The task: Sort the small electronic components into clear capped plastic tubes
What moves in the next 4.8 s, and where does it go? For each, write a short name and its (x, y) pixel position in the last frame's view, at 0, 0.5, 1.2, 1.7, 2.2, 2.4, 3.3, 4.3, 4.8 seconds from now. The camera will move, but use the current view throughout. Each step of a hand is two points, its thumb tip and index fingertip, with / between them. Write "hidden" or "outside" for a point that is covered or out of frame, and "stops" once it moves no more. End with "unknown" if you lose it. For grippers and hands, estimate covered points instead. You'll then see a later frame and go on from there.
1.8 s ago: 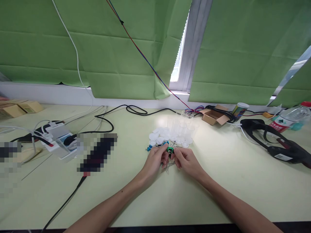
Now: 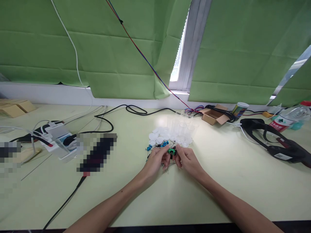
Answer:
left hand: (170, 144)/(168, 165) (168, 143)/(166, 162) (170, 144)/(167, 166) (170, 143)/(168, 163) (178, 152)/(176, 157) (176, 150)/(175, 163) (172, 146)/(166, 163) (175, 151)/(175, 149) (174, 150)/(171, 149)
right hand: (177, 144)/(179, 166) (170, 152)/(171, 153) (174, 148)/(176, 162) (174, 148)/(177, 161) (177, 144)/(179, 159) (177, 144)/(179, 159) (174, 148)/(176, 158) (178, 143)/(176, 162) (180, 140)/(177, 152)

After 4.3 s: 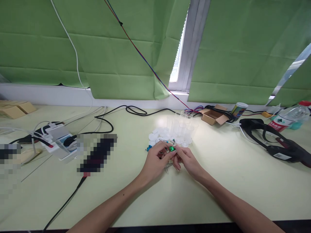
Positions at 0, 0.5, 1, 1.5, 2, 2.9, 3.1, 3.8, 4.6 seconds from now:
green component with wire leads: (172, 149) (169, 148) (170, 148) (172, 152) (175, 154) (173, 151) (172, 151) (172, 153) (172, 156)
left hand: (174, 151)/(174, 149) (174, 150)/(171, 150) (174, 148)/(173, 148) (176, 150)/(178, 155) (176, 152)/(181, 154) (169, 144)/(172, 152) (169, 145)/(171, 152) (162, 139)/(162, 138) (169, 129)/(168, 118)
right hand: (177, 144)/(176, 162) (180, 141)/(176, 152) (181, 139)/(176, 144) (184, 139)/(177, 141) (182, 141)/(179, 145) (182, 140)/(183, 150) (183, 141)/(184, 150) (179, 146)/(181, 154) (177, 149)/(179, 157)

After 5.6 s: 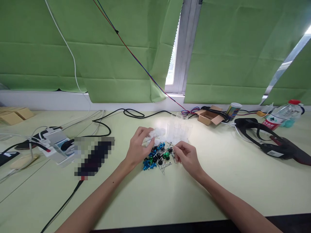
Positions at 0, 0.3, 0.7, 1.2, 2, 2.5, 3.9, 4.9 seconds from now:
green component with wire leads: (167, 155) (169, 150) (169, 146) (168, 146) (165, 149) (162, 149) (160, 149) (156, 152)
clear plastic tube: (150, 137) (153, 142) (154, 146) (155, 149) (157, 151) stops
left hand: (153, 137)/(154, 130) (152, 144)/(157, 138) (154, 148)/(159, 141) (155, 150)/(161, 144) (158, 152)/(164, 146) stops
right hand: (174, 147)/(176, 154) (179, 142)/(180, 150) (181, 139)/(184, 148) (182, 140)/(184, 148) (175, 143)/(180, 152) (172, 145)/(175, 151) (172, 145)/(174, 150) (172, 144)/(176, 153)

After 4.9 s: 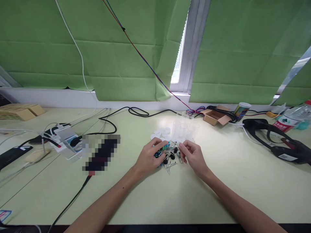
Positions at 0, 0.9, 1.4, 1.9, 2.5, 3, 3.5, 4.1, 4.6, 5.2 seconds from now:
green component with wire leads: (162, 150) (157, 155) (157, 155) (157, 155) (158, 155) (159, 156) (160, 155) hidden hidden hidden
clear plastic tube: (162, 150) (162, 151) (162, 152) (162, 152) (163, 153) stops
left hand: (164, 151)/(169, 144) (163, 151)/(169, 145) (161, 153)/(167, 147) (163, 153)/(168, 148) (163, 152)/(167, 150) (165, 154)/(169, 153) (165, 153)/(169, 153) (167, 155)/(170, 154) stops
right hand: (179, 143)/(182, 153) (176, 148)/(180, 155) (173, 151)/(178, 158) (172, 153)/(178, 159) (170, 154)/(175, 162) (169, 157)/(174, 163) (171, 156)/(174, 163) (170, 159)/(177, 164) (170, 159)/(177, 165) (170, 157)/(177, 164)

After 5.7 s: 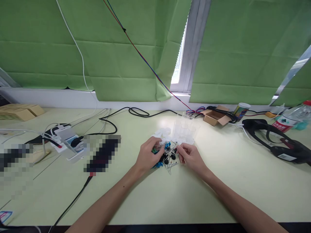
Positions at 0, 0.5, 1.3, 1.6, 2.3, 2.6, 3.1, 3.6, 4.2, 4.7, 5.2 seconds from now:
green component with wire leads: (155, 151) (151, 147) (146, 141) (146, 142) (146, 141) (146, 141) (145, 141) hidden hidden hidden hidden
clear plastic tube: (158, 147) (145, 136) (144, 136) (144, 136) (144, 136) (144, 136) (144, 136) (142, 136) (141, 135) (149, 140) (158, 146)
white plastic cap: hidden hidden hidden hidden hidden hidden (153, 138) (153, 138) (153, 138) (160, 141) (167, 153)
left hand: (164, 145)/(163, 144) (153, 135)/(151, 135) (153, 139)/(150, 136) (151, 142)/(150, 139) (150, 143)/(149, 142) (152, 143)/(151, 142) (153, 142)/(150, 140) (152, 137)/(147, 134) (152, 136)/(147, 132) (158, 141)/(155, 136) (166, 150)/(165, 144)
right hand: (177, 145)/(179, 155) (176, 147)/(179, 156) (175, 147)/(179, 157) (175, 147)/(179, 157) (174, 147)/(179, 158) (174, 148)/(180, 158) (175, 148)/(179, 158) (175, 148)/(180, 159) (175, 148)/(180, 158) (172, 152)/(171, 150) (167, 159)/(165, 148)

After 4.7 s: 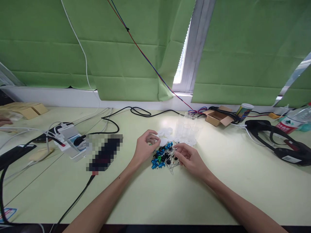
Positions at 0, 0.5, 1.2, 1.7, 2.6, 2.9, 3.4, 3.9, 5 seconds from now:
green component with wire leads: hidden hidden (157, 147) (158, 147) (156, 144) (156, 146) (163, 155) (157, 149) (157, 148)
clear plastic tube: (152, 139) (161, 146) (160, 143) (161, 142) (159, 139) (159, 141) (167, 152) (161, 143) (160, 142)
white plastic cap: (163, 141) (170, 153) (177, 148) (180, 145) (179, 145) (178, 145) (172, 151) hidden hidden
left hand: (161, 141)/(158, 136) (169, 150)/(168, 144) (168, 145)/(166, 142) (168, 146)/(166, 144) (164, 141)/(162, 135) (166, 144)/(163, 142) (176, 157)/(177, 147) (170, 146)/(167, 140) (169, 145)/(166, 141)
right hand: (175, 152)/(173, 149) (170, 159)/(168, 147) (178, 149)/(175, 145) (182, 144)/(180, 144) (183, 144)/(177, 143) (181, 144)/(177, 142) (174, 153)/(169, 149) (173, 157)/(171, 158) (174, 169)/(169, 170)

